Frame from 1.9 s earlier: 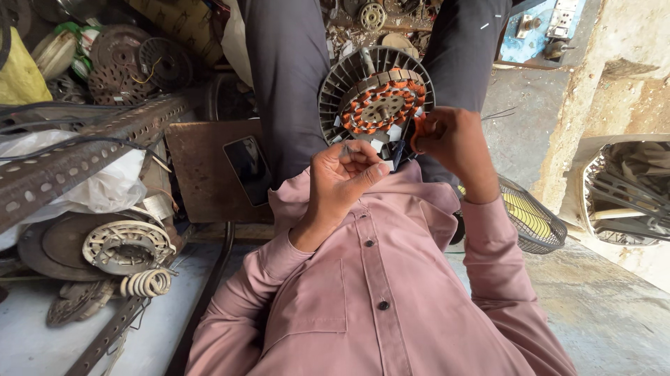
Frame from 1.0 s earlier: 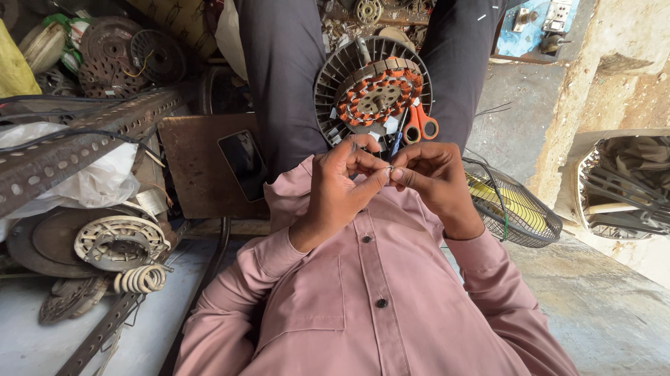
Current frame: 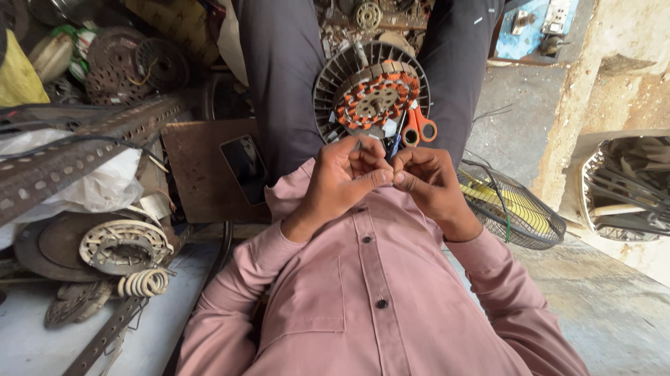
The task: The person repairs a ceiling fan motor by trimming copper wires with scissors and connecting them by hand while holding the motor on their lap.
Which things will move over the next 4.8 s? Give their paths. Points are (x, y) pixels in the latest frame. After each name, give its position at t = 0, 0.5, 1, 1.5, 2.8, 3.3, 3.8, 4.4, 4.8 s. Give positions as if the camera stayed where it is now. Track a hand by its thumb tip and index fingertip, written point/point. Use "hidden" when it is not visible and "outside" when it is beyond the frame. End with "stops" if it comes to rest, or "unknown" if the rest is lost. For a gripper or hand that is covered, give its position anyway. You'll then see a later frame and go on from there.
orange-handled scissors: (417, 119) (417, 119) (417, 119) (417, 119) (417, 119) (417, 119) (416, 181) (395, 182) (402, 186)
small white insulation paper piece: hidden hidden hidden hidden (381, 141) (365, 147) (378, 141) (382, 147) (377, 129)
left hand: (389, 173)/(384, 156) (391, 164)/(386, 157) (395, 166)/(396, 169) (398, 166)/(397, 167) (339, 137)/(335, 135) (363, 147)/(358, 149) (371, 142)/(371, 138) (377, 148)/(378, 144) (377, 146)/(380, 140)
right hand: (396, 176)/(397, 175) (396, 164)/(397, 159) (406, 170)/(403, 165) (403, 174)/(404, 168) (386, 140)/(390, 137) (420, 137)/(427, 118) (410, 197)/(410, 171) (386, 204)/(388, 185) (390, 205)/(393, 186)

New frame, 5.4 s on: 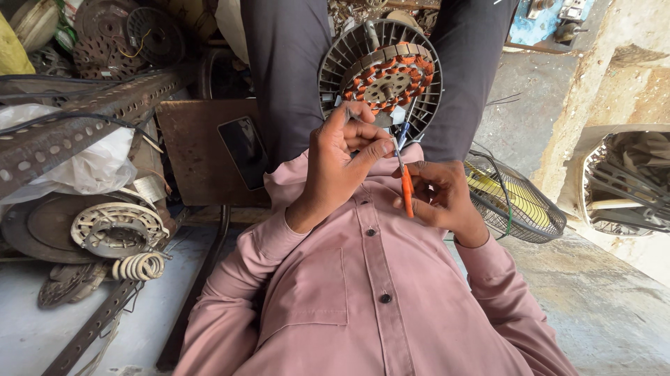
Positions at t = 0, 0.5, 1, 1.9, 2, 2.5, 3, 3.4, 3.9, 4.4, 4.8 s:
orange-handled scissors: (405, 179) (410, 176) (430, 105) (430, 111) stops
small white insulation paper piece: (394, 143) (388, 142) (383, 149) (398, 158) (401, 159) (411, 161) (399, 159) (390, 162) (379, 166) (409, 176) (392, 154)
left hand: (391, 140)/(373, 119) (383, 137)/(365, 128) (376, 149)/(374, 144) (387, 153)/(365, 147) (392, 161)/(370, 156) (408, 162)/(385, 160) (391, 157)/(389, 148) (359, 158)/(358, 151) (375, 161)/(372, 161) (412, 178)/(405, 171) (387, 152)/(384, 148)
right hand: (395, 202)/(398, 180) (406, 189)/(406, 177) (430, 118)/(443, 115) (394, 159)/(391, 154) (411, 159)/(405, 157) (421, 163)/(418, 159) (401, 164)/(406, 157) (386, 177)/(384, 167) (392, 175)/(390, 166) (411, 177)/(410, 173) (401, 159)/(399, 154)

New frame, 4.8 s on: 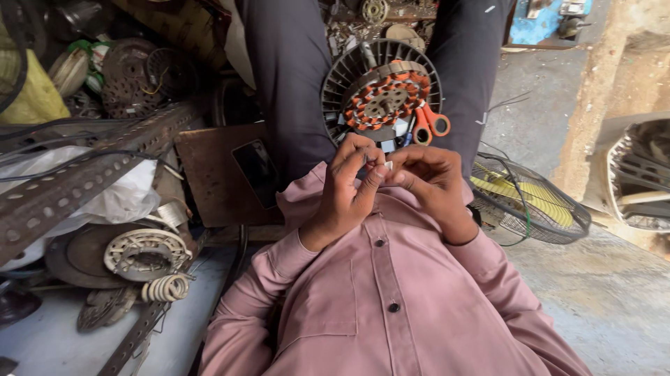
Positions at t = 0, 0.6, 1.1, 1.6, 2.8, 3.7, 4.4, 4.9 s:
orange-handled scissors: (426, 117) (426, 117) (423, 111) (439, 125) (426, 193) (438, 193) (444, 196) (430, 203)
small white insulation paper piece: hidden hidden (374, 154) (377, 147) (400, 136) (401, 131) (406, 159) (395, 169)
left hand: (383, 164)/(380, 161) (333, 127)/(330, 126) (376, 159)/(370, 157) (374, 147)/(374, 146) (398, 148)/(398, 144) (406, 149)/(406, 146) (405, 161)/(400, 113) (395, 173)/(399, 118)
right hand: (399, 170)/(397, 165) (392, 151)/(391, 144) (417, 139)/(417, 131) (431, 146)/(437, 117) (415, 211)/(414, 178) (424, 200)/(423, 179) (435, 200)/(428, 173) (445, 213)/(425, 183)

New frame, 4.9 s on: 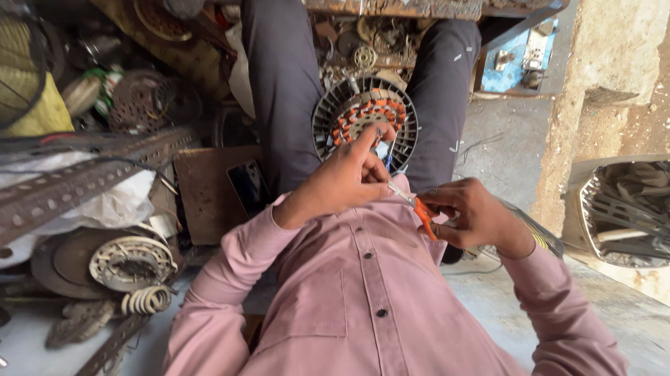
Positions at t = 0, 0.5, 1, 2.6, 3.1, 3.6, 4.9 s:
orange-handled scissors: (420, 209) (427, 191) (404, 150) (407, 156) stops
small white insulation paper piece: (388, 184) (383, 181) (377, 177) hidden (354, 178) hidden (385, 176)
left hand: (388, 188)/(392, 139) (386, 182)/(383, 152) (372, 174)/(368, 159) unknown
right hand: (434, 229)/(416, 200) (433, 203)/(425, 182) (404, 165)/(408, 145) (364, 182)/(359, 186) (361, 186)/(358, 183) (345, 188)/(343, 182) (390, 184)/(391, 174)

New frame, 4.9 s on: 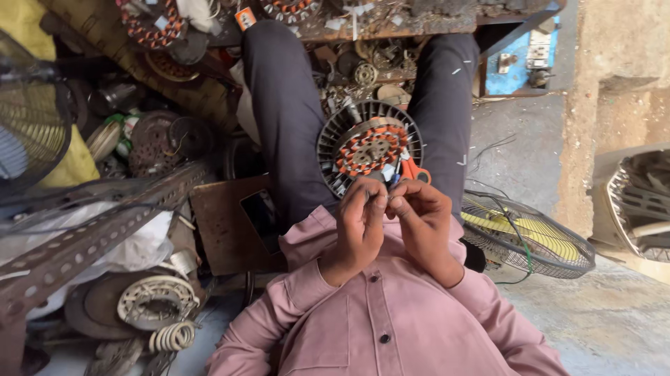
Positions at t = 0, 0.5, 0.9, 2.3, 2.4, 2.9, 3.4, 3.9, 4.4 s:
orange-handled scissors: (410, 168) (410, 168) hidden (398, 219) (397, 218) (403, 217) (394, 214) (411, 193) (413, 153)
small white insulation paper piece: hidden hidden hidden (375, 187) (374, 186) (374, 175) (374, 171) (372, 171) (372, 183)
left hand: (384, 193)/(385, 199) (338, 170)/(339, 163) (331, 170)/(331, 170) (375, 189)/(347, 164) (373, 189)/(347, 166) (372, 186)/(371, 180) (375, 184)/(375, 181) (372, 183)/(372, 182) (367, 183)/(368, 181)
right hand: (394, 202)/(395, 191) (396, 182)/(398, 165) (398, 173)/(402, 168) (396, 244)/(391, 217) (395, 243)/(391, 217) (399, 236)/(400, 217) (388, 236)/(388, 215) (406, 204)/(408, 189) (411, 174)/(423, 173)

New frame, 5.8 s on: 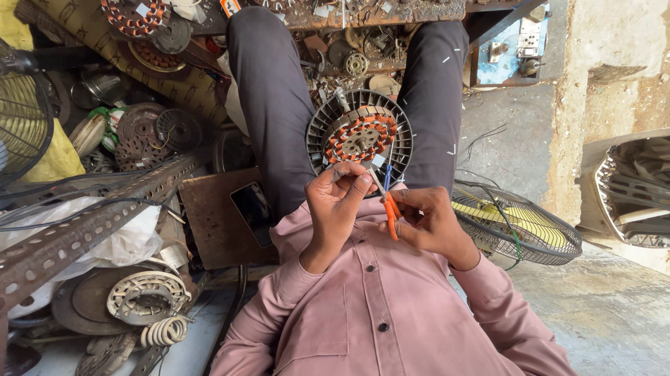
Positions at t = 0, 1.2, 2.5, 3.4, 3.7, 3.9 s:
orange-handled scissors: (389, 205) (401, 164) (400, 158) stops
small white insulation paper piece: (367, 167) (370, 189) (381, 192) stops
left hand: (367, 176)/(366, 173) (365, 192)/(343, 186) (378, 193)/(353, 202) (375, 196)/(369, 187) (381, 193)/(374, 192) (378, 188)/(378, 190)
right hand: (383, 226)/(385, 205) (401, 177)/(414, 171) (389, 195)/(386, 192) (384, 193)/(383, 191) (389, 194)/(389, 189) (389, 198)/(387, 189)

